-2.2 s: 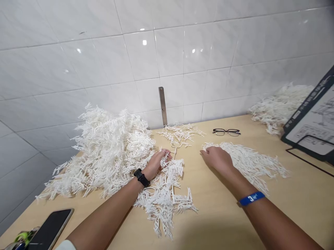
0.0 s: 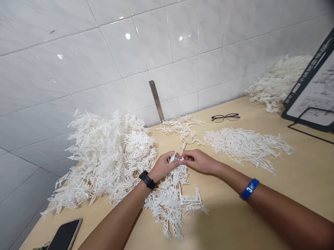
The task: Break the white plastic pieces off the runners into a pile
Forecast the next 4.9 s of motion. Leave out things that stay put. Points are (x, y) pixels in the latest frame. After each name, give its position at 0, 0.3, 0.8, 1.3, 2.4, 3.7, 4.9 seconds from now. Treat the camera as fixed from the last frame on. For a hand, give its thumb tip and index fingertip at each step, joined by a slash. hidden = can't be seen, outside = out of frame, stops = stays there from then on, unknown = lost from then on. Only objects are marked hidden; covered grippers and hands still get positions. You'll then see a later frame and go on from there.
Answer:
left hand: (183, 162)/(181, 159) (181, 160)/(180, 159) (178, 161)/(178, 161) (184, 164)/(183, 157) (181, 161)/(179, 166) (182, 162)/(180, 166) (181, 161)/(176, 169)
right hand: (181, 162)/(183, 163) (185, 162)/(187, 166) (192, 155)/(197, 159) (186, 157)/(190, 162) (184, 161)/(187, 166) (188, 152)/(194, 159) (185, 159)/(189, 164)

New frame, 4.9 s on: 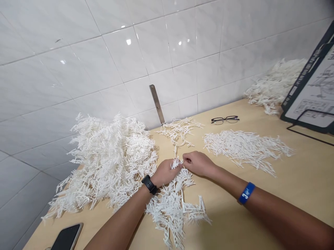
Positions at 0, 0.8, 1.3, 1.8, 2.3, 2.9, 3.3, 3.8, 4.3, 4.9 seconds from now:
left hand: (182, 164)/(177, 171) (184, 165)/(181, 169) (181, 161)/(179, 164) (181, 163)/(179, 169) (181, 164)/(178, 170) (182, 162)/(179, 167) (180, 165)/(182, 168) (180, 164)/(180, 169) (181, 165)/(181, 168) (181, 165)/(179, 171)
right hand: (186, 162)/(190, 167) (182, 163)/(181, 165) (182, 162)/(183, 167) (187, 166)/(190, 171) (206, 141)/(208, 147) (183, 167)/(183, 171) (187, 167)/(184, 169) (184, 165)/(182, 169) (187, 166)/(185, 169) (203, 145)/(202, 149)

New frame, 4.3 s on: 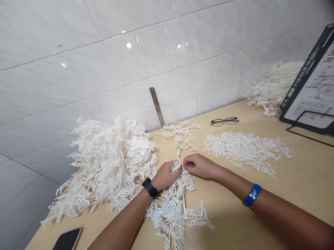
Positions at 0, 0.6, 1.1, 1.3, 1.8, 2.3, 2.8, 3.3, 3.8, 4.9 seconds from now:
right hand: (187, 168)/(185, 171) (203, 147)/(203, 151) (185, 169)/(182, 171) (187, 168)/(187, 173) (190, 162)/(188, 167) (204, 144)/(201, 147) (186, 161)/(183, 163) (187, 169)/(191, 175) (188, 163)/(192, 170) (187, 167)/(190, 174)

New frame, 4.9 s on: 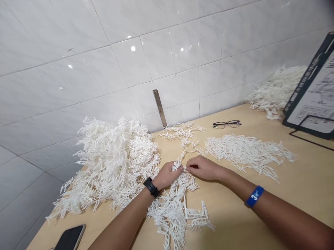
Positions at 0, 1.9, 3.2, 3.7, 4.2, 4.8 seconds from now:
white plastic runner with attached pieces: (184, 180) (179, 175) (181, 176) (184, 179) (183, 180) (182, 176)
left hand: (184, 167)/(179, 173) (176, 160)/(173, 167) (181, 162)/(181, 165) (184, 166)/(179, 173) (184, 165)/(180, 172) (181, 162)/(181, 166)
right hand: (189, 169)/(191, 175) (214, 142)/(215, 134) (184, 166)/(182, 166) (190, 167)/(194, 170) (199, 151)/(200, 156) (199, 149)/(198, 154)

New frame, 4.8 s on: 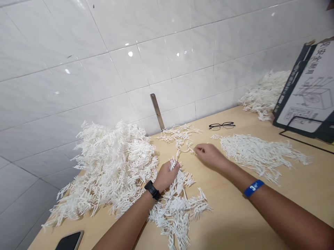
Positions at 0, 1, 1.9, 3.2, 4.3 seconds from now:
right hand: (196, 150)/(196, 155) (208, 143)/(210, 149) (186, 169)/(189, 175) (202, 151)/(201, 156) (185, 173)/(187, 176)

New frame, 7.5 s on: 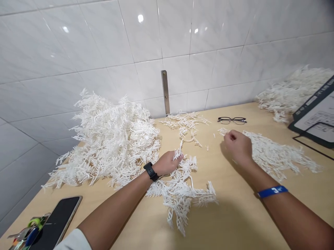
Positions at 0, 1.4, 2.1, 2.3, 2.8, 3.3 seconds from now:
white plastic runner with attached pieces: (184, 167) (186, 164) (186, 161) (187, 161) (186, 162) (184, 165)
left hand: (185, 155)/(175, 161) (186, 156)/(177, 162) (185, 153)/(178, 161) (188, 156)/(183, 161) (184, 159)/(187, 160) (183, 160)/(186, 161)

